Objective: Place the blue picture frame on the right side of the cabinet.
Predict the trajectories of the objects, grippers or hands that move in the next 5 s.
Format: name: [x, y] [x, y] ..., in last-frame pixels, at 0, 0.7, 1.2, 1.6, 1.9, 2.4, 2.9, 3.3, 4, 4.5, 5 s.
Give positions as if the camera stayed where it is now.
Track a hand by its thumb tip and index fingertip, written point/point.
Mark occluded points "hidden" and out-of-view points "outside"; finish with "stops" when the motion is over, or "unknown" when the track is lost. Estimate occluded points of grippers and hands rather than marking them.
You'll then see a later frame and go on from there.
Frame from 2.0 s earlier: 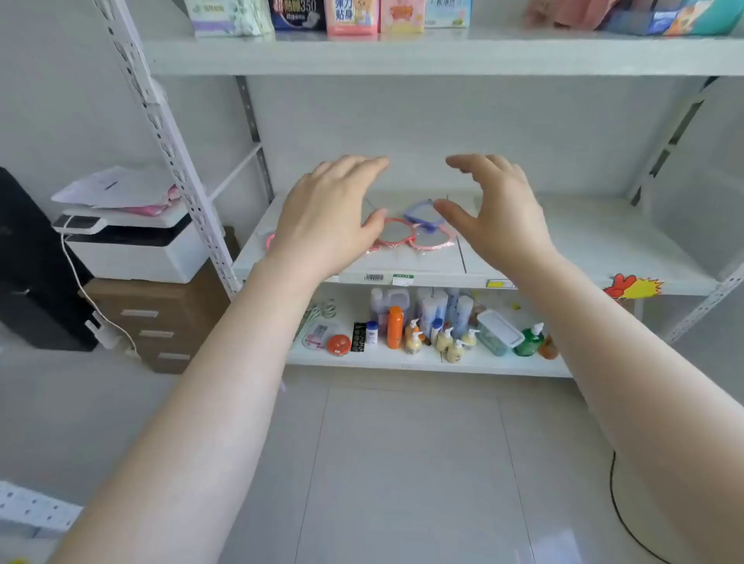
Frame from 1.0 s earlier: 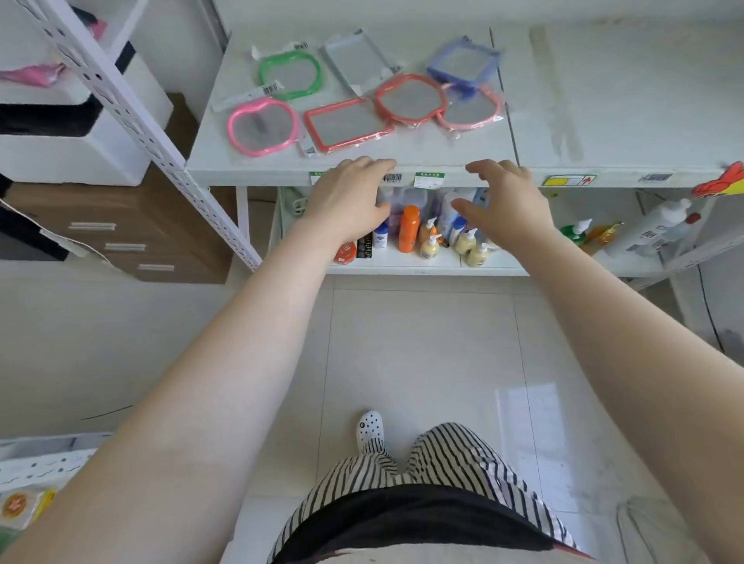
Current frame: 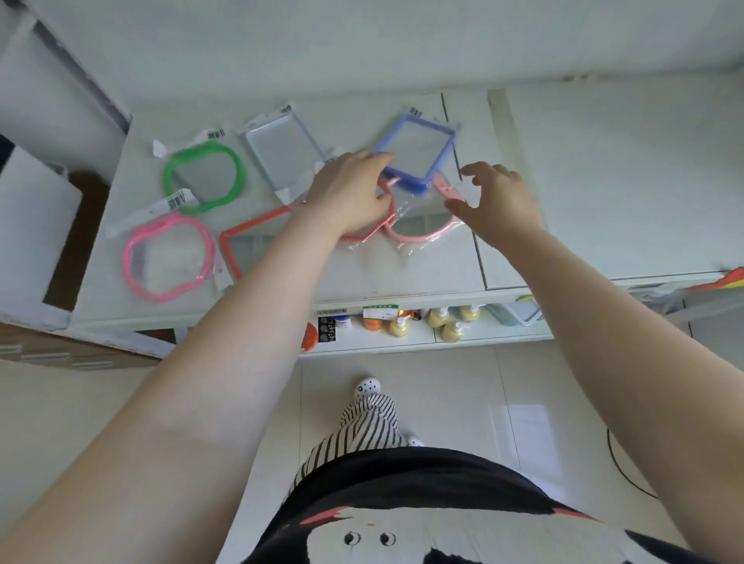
dark blue rectangular frame: [415, 149] [416, 152] [427, 119] [492, 125] [605, 167] outside outside outside outside outside outside
left hand: [382, 190]/[389, 152] [388, 155]/[375, 151] [401, 153]/[395, 143] [464, 162]/[457, 150] [571, 205]/[565, 191] [720, 243]/[713, 232] outside outside outside outside [734, 141]/[708, 132]
right hand: [449, 200]/[466, 168] [429, 167]/[450, 170] [447, 157]/[457, 145] [512, 167]/[525, 160] [629, 207]/[650, 206] outside outside outside outside outside outside

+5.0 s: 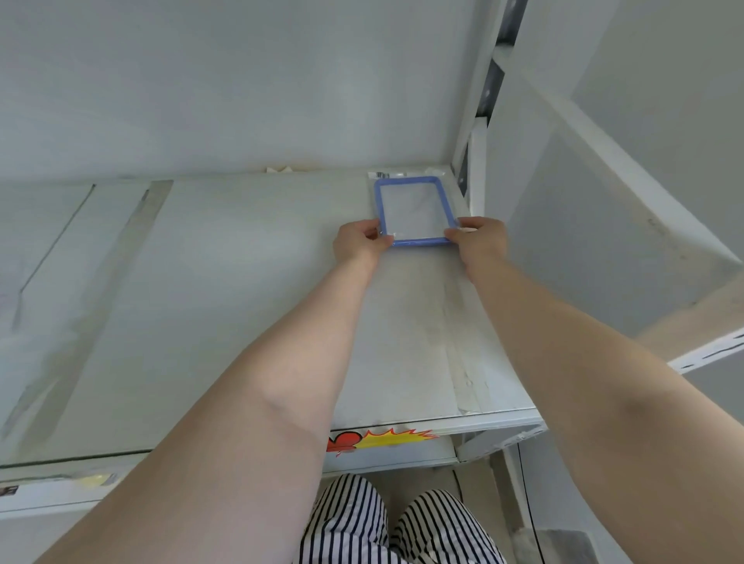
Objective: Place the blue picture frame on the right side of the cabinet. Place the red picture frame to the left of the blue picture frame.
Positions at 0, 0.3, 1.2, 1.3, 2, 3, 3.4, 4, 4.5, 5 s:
left hand: [393, 238]/[377, 226] [388, 237]/[380, 229] [354, 257]/[338, 222] [322, 295]/[313, 250] outside outside outside outside outside outside
right hand: [444, 231]/[455, 223] [446, 234]/[456, 226] [411, 258]/[425, 234] [377, 290]/[388, 257] outside outside outside outside outside outside

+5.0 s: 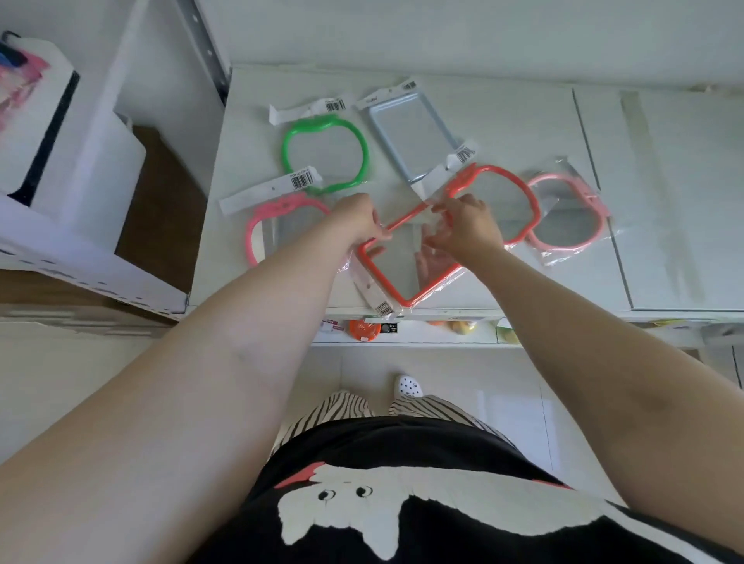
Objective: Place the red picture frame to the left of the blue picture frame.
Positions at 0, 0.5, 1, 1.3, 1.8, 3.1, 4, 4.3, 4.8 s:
red rectangular frame: [413, 252] [423, 260] [388, 240] [400, 205] [523, 178] outside outside outside outside
left hand: [387, 233]/[374, 226] [395, 266]/[378, 254] [353, 249]/[351, 241] [365, 185]/[368, 174] [488, 166]/[432, 150] outside outside outside outside
right hand: [426, 239]/[435, 211] [430, 274]/[470, 276] [399, 256]/[415, 265] [435, 167]/[482, 107] [563, 184]/[579, 191] outside outside outside outside

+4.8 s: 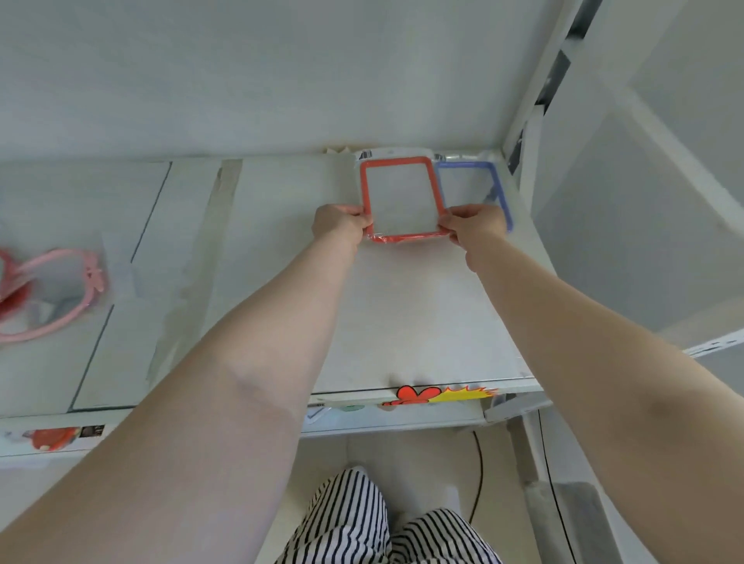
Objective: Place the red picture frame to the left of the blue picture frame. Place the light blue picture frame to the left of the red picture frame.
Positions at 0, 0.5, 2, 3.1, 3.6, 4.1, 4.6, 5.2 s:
left hand: [374, 220]/[368, 213] [374, 209]/[368, 202] [372, 216]/[358, 205] [148, 385]/[137, 341] outside outside outside outside
right hand: [440, 221]/[445, 216] [433, 209]/[438, 210] [434, 216]/[449, 212] [220, 357]/[230, 325] outside outside outside outside

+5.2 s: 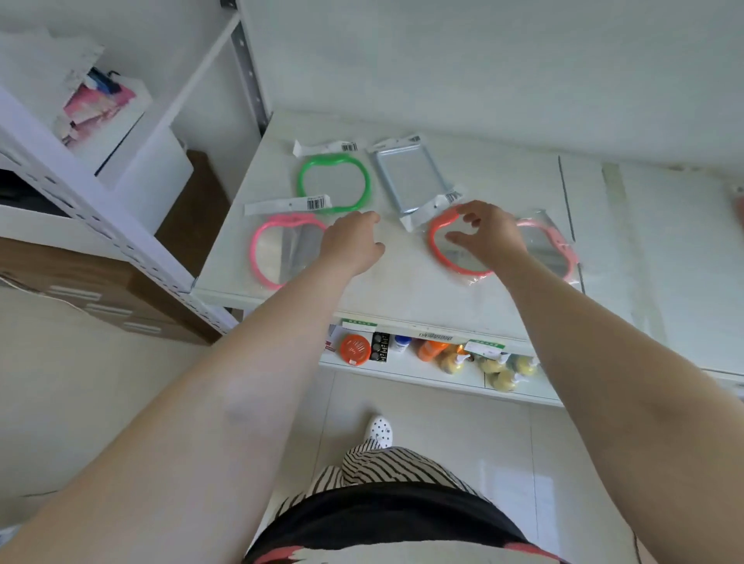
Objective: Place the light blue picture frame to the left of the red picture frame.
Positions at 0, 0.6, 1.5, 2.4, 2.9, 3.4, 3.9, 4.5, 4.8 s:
light blue rectangular frame: [412, 177] [410, 174] [404, 132] [530, 269] [723, 384] outside outside outside outside
left hand: [380, 244]/[375, 216] [404, 199]/[394, 209] [387, 164]/[388, 163] [483, 309]/[478, 294] [666, 424]/[654, 403] outside outside outside outside
right hand: [447, 236]/[454, 215] [431, 188]/[445, 173] [430, 160]/[436, 157] [562, 335]/[580, 340] outside outside outside outside outside

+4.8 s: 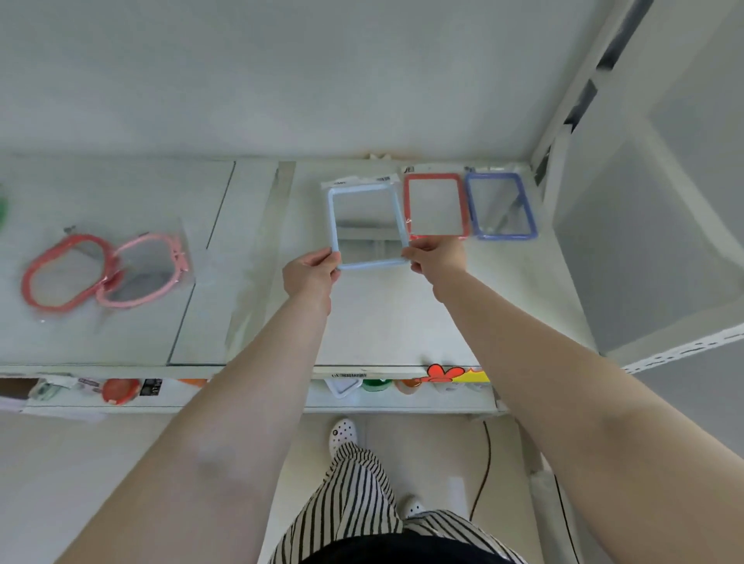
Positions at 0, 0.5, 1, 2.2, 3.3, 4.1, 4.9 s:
light blue rectangular frame: [367, 226] [367, 202] [367, 206] stops
left hand: [339, 255]/[331, 251] [336, 221]/[331, 217] [339, 222]/[330, 219] [402, 224]/[395, 208] [434, 236]/[437, 214] [418, 218]/[416, 196] [379, 244]/[374, 224]
right hand: [402, 253]/[406, 251] [392, 223]/[395, 224] [395, 220]/[403, 219] [441, 224]/[471, 212] [481, 217]/[507, 205] [479, 217]/[508, 202] [434, 238]/[448, 218]

